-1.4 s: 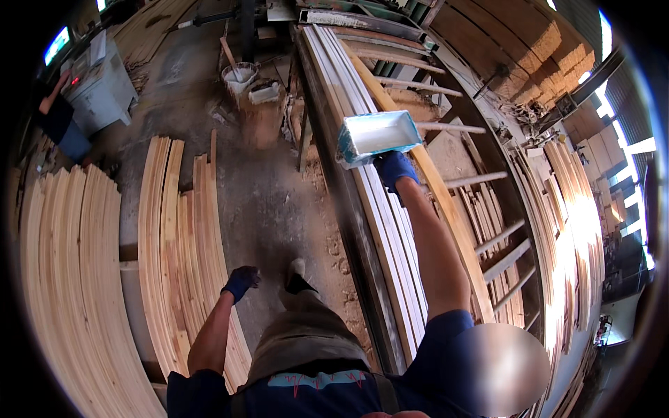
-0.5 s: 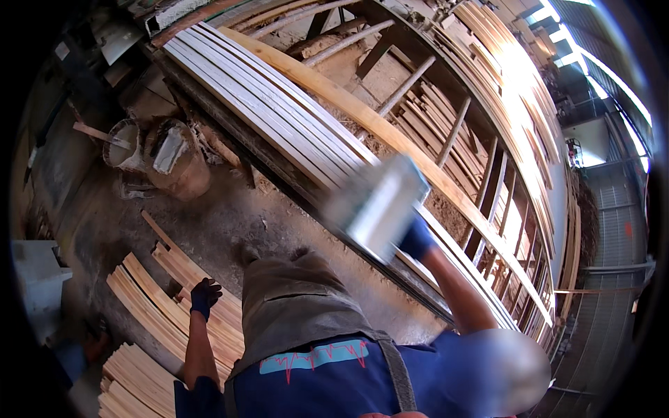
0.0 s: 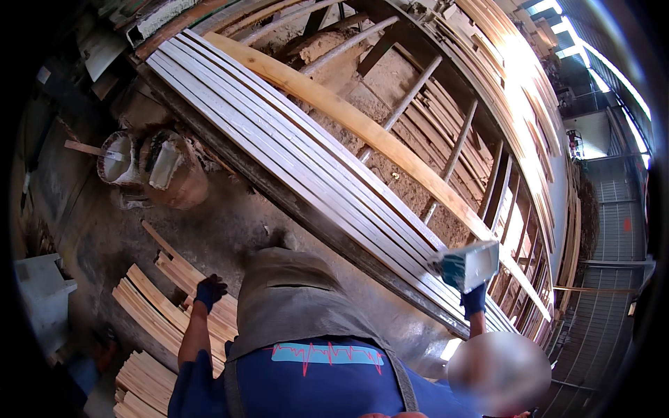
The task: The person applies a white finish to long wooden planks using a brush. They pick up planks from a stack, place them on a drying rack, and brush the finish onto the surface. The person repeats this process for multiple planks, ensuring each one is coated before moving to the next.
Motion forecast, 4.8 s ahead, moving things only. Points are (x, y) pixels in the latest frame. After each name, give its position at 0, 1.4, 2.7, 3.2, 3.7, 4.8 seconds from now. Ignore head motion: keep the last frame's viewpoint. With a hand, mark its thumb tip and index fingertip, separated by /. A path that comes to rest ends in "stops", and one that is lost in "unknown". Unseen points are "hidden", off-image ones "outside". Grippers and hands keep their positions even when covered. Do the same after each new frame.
teal and white tray-style finish applicator: (467, 265) (178, 160) (159, 149) (159, 149) hidden hidden
single long yellowish plank: (378, 138) hidden (400, 139) (491, 132) stops
left hand: (215, 273)/(223, 277) (167, 332)/(179, 336) (149, 231)/(160, 238) (181, 207)/(186, 218) (216, 159)/(214, 168) (299, 306)/(294, 304)
right hand: (461, 280)/(465, 277) (181, 174)/(184, 173) (355, 137)/(362, 116) (403, 56)/(414, 57) outside outside

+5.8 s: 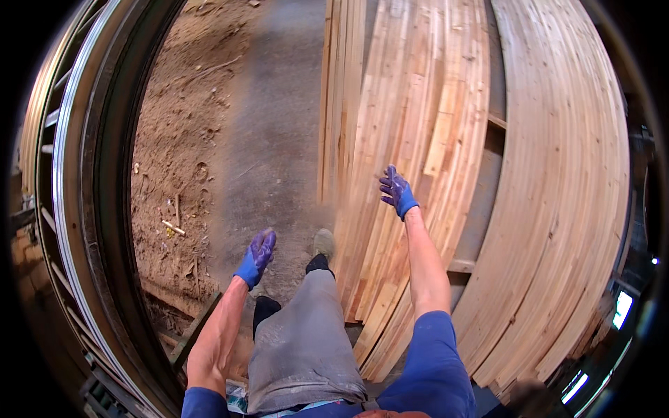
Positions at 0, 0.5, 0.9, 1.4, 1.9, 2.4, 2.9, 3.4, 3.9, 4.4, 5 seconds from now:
bundle of long wooden planks: (343, 73) (247, 62) (185, 38) (34, 226) hidden (41, 272) (58, 276) (57, 260) (59, 237) stops
thin white-coated plank: (105, 326) (105, 326) (105, 326) (105, 326) (105, 326) (105, 326) (105, 326) (105, 326) (105, 326) (105, 326) (55, 310)
left hand: (271, 236)/(271, 231) (215, 211)/(205, 202) (173, 316)/(149, 280) (121, 407)/(84, 374) (115, 401)/(90, 388) (132, 401)/(110, 387) (145, 385)/(124, 373) (145, 385)/(124, 373) (124, 358)/(101, 345) stops
right hand: (390, 167)/(384, 171) (253, 144)/(231, 155) (184, 238)/(177, 234) (105, 376)/(103, 358) (109, 406)/(116, 402) (76, 344)/(80, 338) (103, 364)/(110, 363) (100, 340)/(85, 325) (102, 330)/(86, 313) (101, 343)/(102, 329) (100, 333)/(105, 317)

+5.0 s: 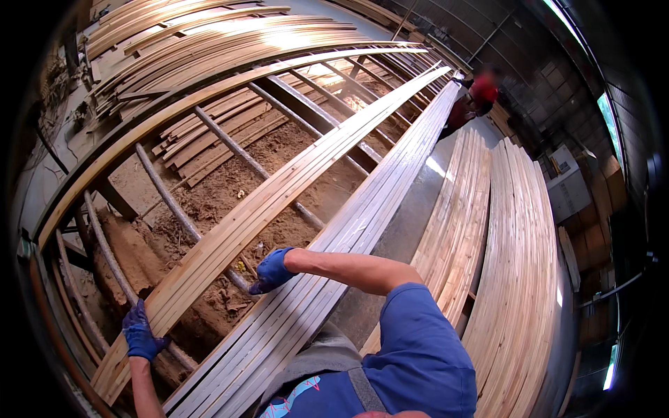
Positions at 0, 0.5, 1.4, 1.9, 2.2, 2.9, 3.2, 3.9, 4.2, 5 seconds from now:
bundle of long wooden planks: (287, 183) (287, 184) (294, 199) (295, 194) (279, 156) (219, 254) (211, 249) (195, 251) (191, 243) (159, 263)
thin white-coated plank: (329, 227) (308, 202) stops
left hand: (166, 341)/(138, 299) (147, 305)/(139, 299) (160, 280)/(160, 282) (162, 301)/(162, 306) (138, 266)/(129, 271) (193, 310)/(162, 284) (173, 295)/(153, 276) (165, 282)/(153, 267) (185, 292)/(151, 273) (342, 416)/(340, 416)
right hand: (254, 292)/(274, 284) (210, 255)/(201, 230) (240, 265)/(220, 231) (235, 251)/(221, 228) (221, 206)/(214, 179) (251, 250)/(219, 222) (244, 238)/(217, 214) (205, 222)/(212, 213) (199, 216)/(201, 217) outside

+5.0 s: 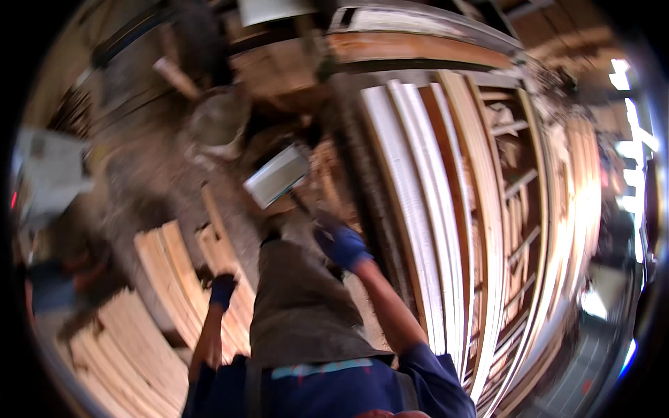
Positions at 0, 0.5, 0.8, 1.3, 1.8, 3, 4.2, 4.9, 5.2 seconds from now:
teal and white tray-style finish applicator: (277, 176) (258, 166) (422, 165) (508, 278) (481, 77) (494, 110) (528, 326) (499, 346) (505, 298)
left hand: (235, 284)/(234, 281) (211, 316)/(218, 320) (236, 260)/(243, 261) (272, 292)/(270, 299) (260, 269)/(266, 276) (268, 270)/(273, 279) (506, 274)/(504, 266) (505, 271)/(498, 257) (513, 250)/(507, 233)
right hand: (317, 236)/(319, 222) (267, 193)/(272, 188) (423, 220)/(427, 215) (498, 298)/(498, 291) (480, 93)/(477, 97) (489, 126)/(488, 120) (515, 337)/(514, 337) (486, 357)/(485, 359) (501, 315)/(499, 315)

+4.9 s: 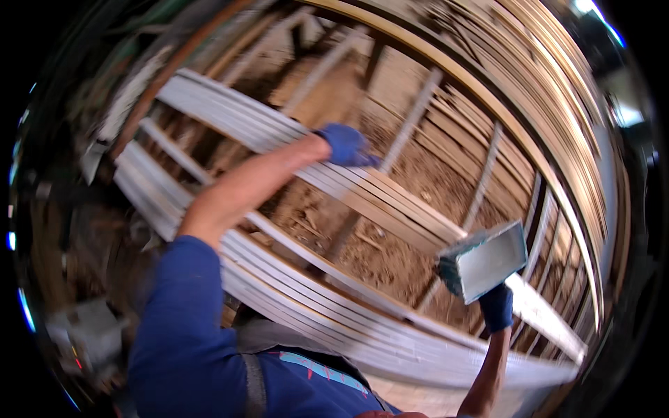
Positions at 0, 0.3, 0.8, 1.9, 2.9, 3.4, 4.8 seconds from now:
teal and white tray-style finish applicator: (484, 261) (418, 194) (203, 81) (512, 257) (561, 307) (576, 334) (582, 351)
left hand: (373, 163)/(354, 155) (323, 137)/(312, 125) (120, 244)/(119, 233) (340, 370)/(341, 367) (442, 408)/(442, 406) (482, 404)/(481, 403) (530, 399)/(529, 397)
right hand: (477, 287)/(480, 289) (433, 221)/(437, 221) (212, 94)/(219, 92) (510, 274)/(507, 265) (560, 314)/(558, 311) (573, 339)/(574, 334) (580, 354)/(580, 351)

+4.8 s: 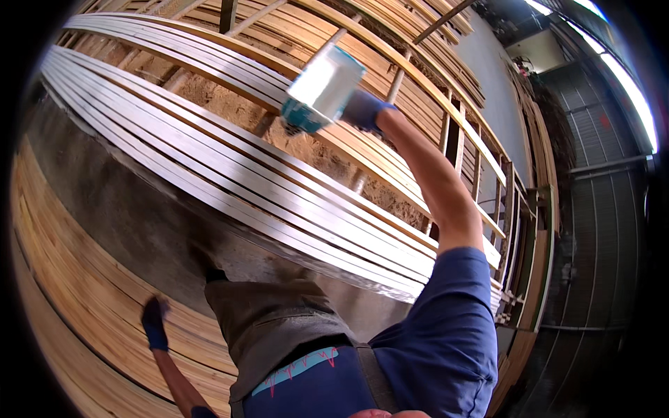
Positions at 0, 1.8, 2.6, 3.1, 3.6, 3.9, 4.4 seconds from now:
teal and white tray-style finish applicator: (322, 89) (353, 104) (366, 154) (482, 240) (497, 260) (504, 268) (497, 255)
left hand: (156, 298)/(160, 293) (216, 247)/(212, 231) (276, 330)/(284, 328) (338, 328)/(335, 320) (482, 228)/(469, 215) (476, 231)/(464, 217) (476, 234)/(465, 219)
right hand: (341, 114)/(338, 108) (363, 122)/(358, 117) (385, 166)/(379, 163) (487, 252)/(486, 250) (500, 271)/(499, 268) (509, 279)/(509, 277) (501, 267)/(502, 266)

